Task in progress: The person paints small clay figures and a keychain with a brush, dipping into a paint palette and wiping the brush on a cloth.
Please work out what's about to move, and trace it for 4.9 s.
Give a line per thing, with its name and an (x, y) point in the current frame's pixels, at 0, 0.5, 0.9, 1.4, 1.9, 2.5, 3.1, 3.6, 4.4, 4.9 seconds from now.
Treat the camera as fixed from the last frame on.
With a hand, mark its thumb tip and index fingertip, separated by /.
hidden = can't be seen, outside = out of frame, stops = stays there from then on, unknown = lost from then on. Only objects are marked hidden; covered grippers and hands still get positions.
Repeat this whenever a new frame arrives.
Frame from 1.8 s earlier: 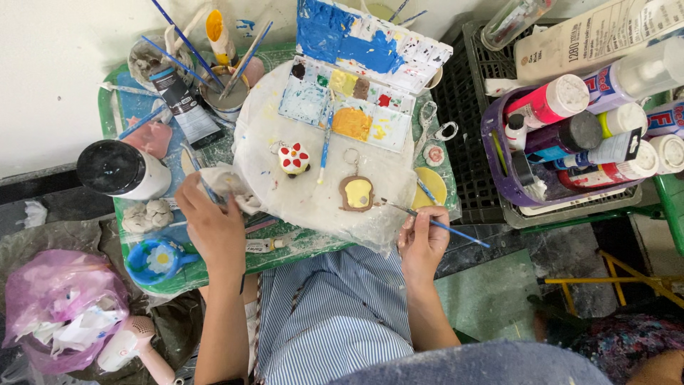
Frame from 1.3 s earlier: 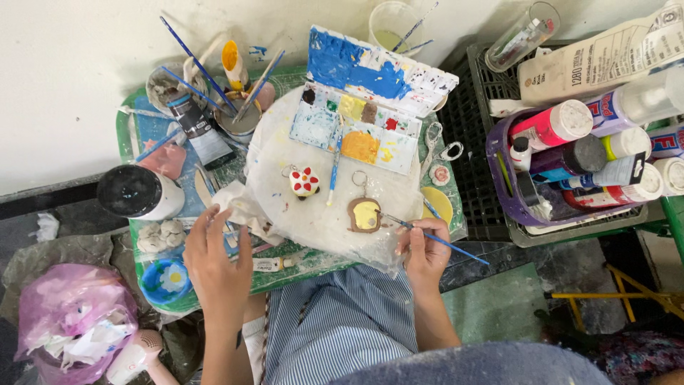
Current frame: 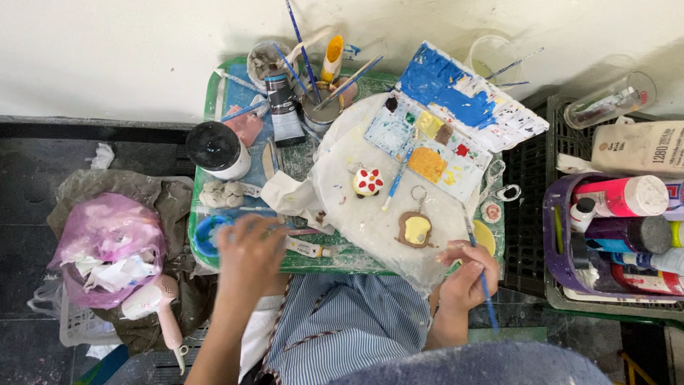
blue-handled paintbrush: (481, 273) (436, 292) (438, 271) (478, 284) (492, 291) (486, 284) (476, 280) (451, 261) (518, 239) (498, 213)
small yellow paint tube: (306, 248) (309, 246) (399, 247) (430, 271) (441, 277) (442, 271) (434, 253) (430, 253) (493, 215) hidden
small paint tube cap: (327, 252) (320, 242) (385, 230) hidden hidden hidden (421, 250) (405, 239) (380, 221) (382, 217)
left hand: (282, 245)/(283, 231) (295, 259)/(297, 244) (394, 258)/(391, 235) (412, 271)/(410, 258) (427, 271)/(421, 265) (426, 260)/(439, 254) (423, 260)/(422, 243) (415, 249)/(405, 249) (380, 208)/(374, 239) (381, 206)/(375, 232)
right hand: (477, 261)/(469, 248) (422, 278)/(419, 271) (410, 260)/(425, 263) (448, 280)/(465, 286) (453, 286)/(480, 290) (454, 281)/(478, 278) (453, 258)/(465, 259) (438, 265)/(450, 271) (504, 218)/(509, 212) (491, 208)/(490, 195)

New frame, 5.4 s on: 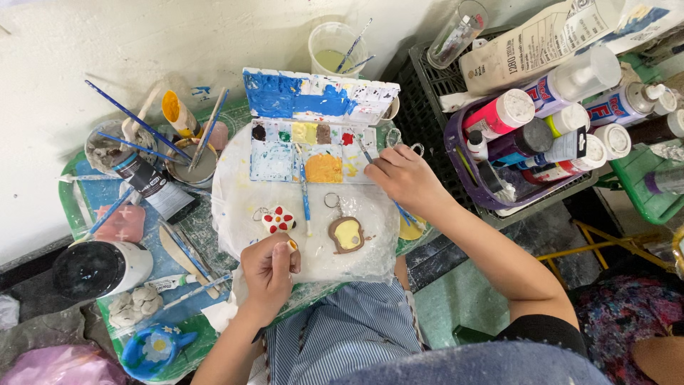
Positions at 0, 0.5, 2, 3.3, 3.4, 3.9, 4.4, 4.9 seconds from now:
blue-handled paintbrush: (386, 185) (385, 187) (377, 239) (378, 243) (378, 242) (373, 239) (362, 225) (224, 150)
small yellow paint tube: hidden hidden (344, 230) (345, 232) (346, 232) (339, 230) (327, 233) (197, 279)
small paint tube cap: (292, 245) (290, 246) (323, 235) hidden hidden hidden hidden hidden
left hand: (283, 240)/(291, 264) (282, 242)/(291, 264) (325, 246)/(318, 228) (326, 252)/(318, 232) (325, 248)/(317, 226) (319, 243)/(315, 233) (300, 260)/(302, 245) (211, 302)/(203, 315)
right hand: (380, 181)/(371, 170) (380, 182)/(375, 172) (342, 232)/(369, 240) (340, 238)/(365, 241) (340, 237)/(365, 241) (334, 234)/(357, 232) (323, 236)/(353, 226) (194, 158)/(204, 155)

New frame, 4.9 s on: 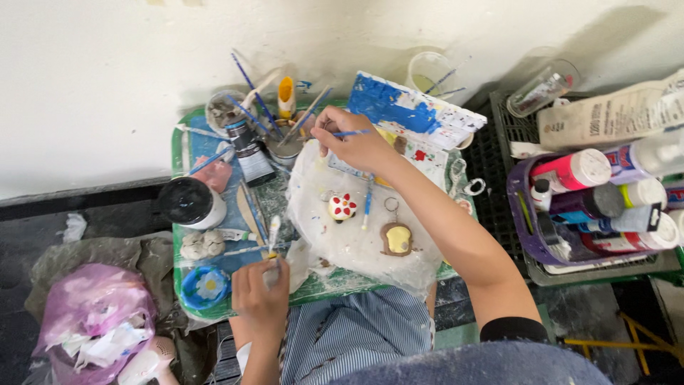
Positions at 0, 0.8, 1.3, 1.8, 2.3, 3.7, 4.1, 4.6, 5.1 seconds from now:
blue-handled paintbrush: (337, 135) (456, 136) (487, 214) (487, 223) (484, 226) (492, 225) (491, 224) (492, 224) (487, 221)
small yellow paint tube: (274, 235) hidden hidden (289, 211) stops
left hand: (277, 259)/(269, 267) (296, 236)/(288, 222) (306, 268)/(292, 246) (299, 249)/(293, 228) (305, 255)/(305, 237) stops
right hand: (313, 134)/(320, 134) (425, 138)/(430, 138) (469, 205)/(471, 205) (471, 212)/(469, 209) (468, 216)/(467, 213) (474, 212)/(467, 211) (474, 211)/(467, 210) stops

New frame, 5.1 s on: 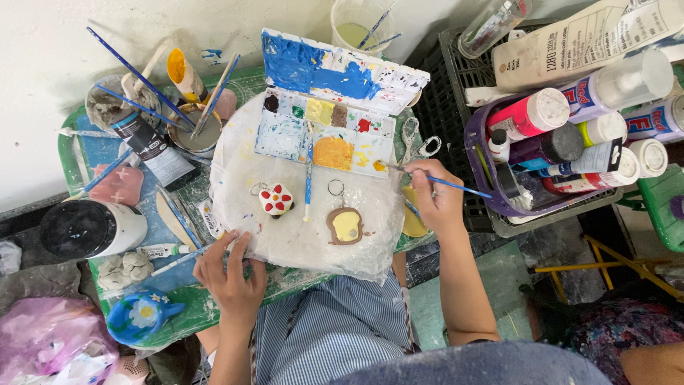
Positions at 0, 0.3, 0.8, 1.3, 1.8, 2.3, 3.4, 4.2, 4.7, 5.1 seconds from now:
blue-handled paintbrush: (437, 181) (440, 179) (449, 179) (439, 264) (414, 269) (419, 268) (424, 266) (430, 254) stops
right hand: (417, 172)/(410, 170) (418, 170)/(411, 170) (445, 169)/(433, 176) (400, 248)/(399, 245) (388, 253)/(384, 249) (395, 252)/(388, 249) (395, 248)/(387, 247) (401, 244)/(395, 240) (407, 244)/(400, 239) (401, 243)/(396, 239)

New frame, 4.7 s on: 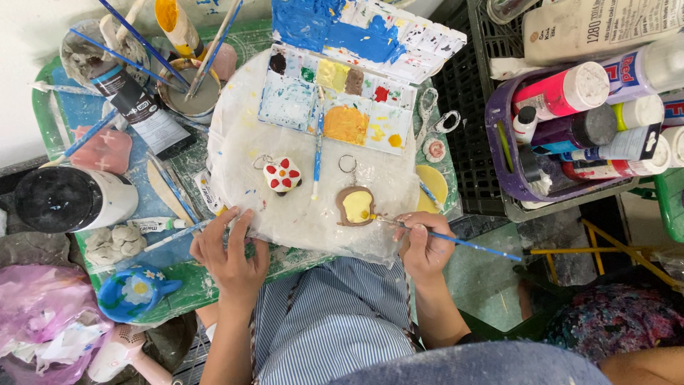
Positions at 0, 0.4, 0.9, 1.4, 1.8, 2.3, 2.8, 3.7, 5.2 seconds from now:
blue-handled paintbrush: (447, 238) (443, 240) (447, 241) (444, 231) (443, 231) (440, 250) (437, 251) (449, 237) (443, 253)
right hand: (420, 226)/(412, 220) (413, 223)/(407, 219) (415, 225)/(407, 221) (396, 214)/(397, 213) (400, 215)/(397, 214) (400, 226)/(396, 223) (398, 225)/(393, 224) (412, 219)/(402, 219) (411, 228)/(402, 227)

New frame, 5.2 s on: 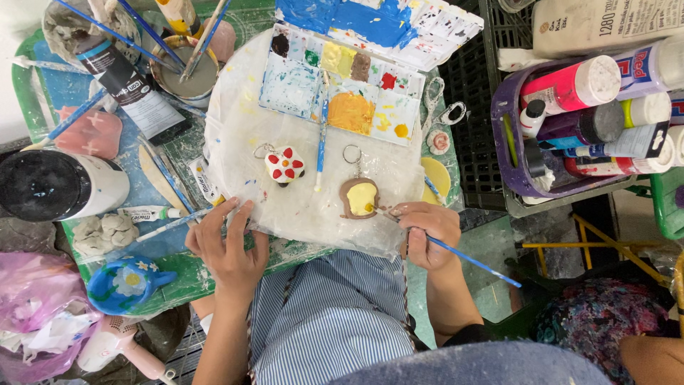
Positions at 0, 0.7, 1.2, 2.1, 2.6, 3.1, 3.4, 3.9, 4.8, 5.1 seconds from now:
blue-handled paintbrush: (448, 248) (448, 248) (459, 209) (402, 226) (382, 232) (378, 234) (380, 229) (381, 233) (380, 235) (376, 240)
round white plastic-covered turntable: (313, 140) (313, 140) (312, 142) (304, 155) (298, 157) (293, 155) stops
left hand: (252, 227)/(248, 205) (251, 228)/(247, 206) (243, 227)/(244, 203) (265, 246)/(255, 224) (277, 245)/(243, 213) stops
right hand: (415, 222)/(407, 221) (412, 221)/(405, 222) (438, 202)/(434, 203) (360, 218)/(369, 216) (337, 225)/(348, 219) (331, 222)/(340, 217) (336, 222)/(345, 216) (335, 224)/(345, 217) (339, 231)/(351, 224) (332, 232)/(346, 227)

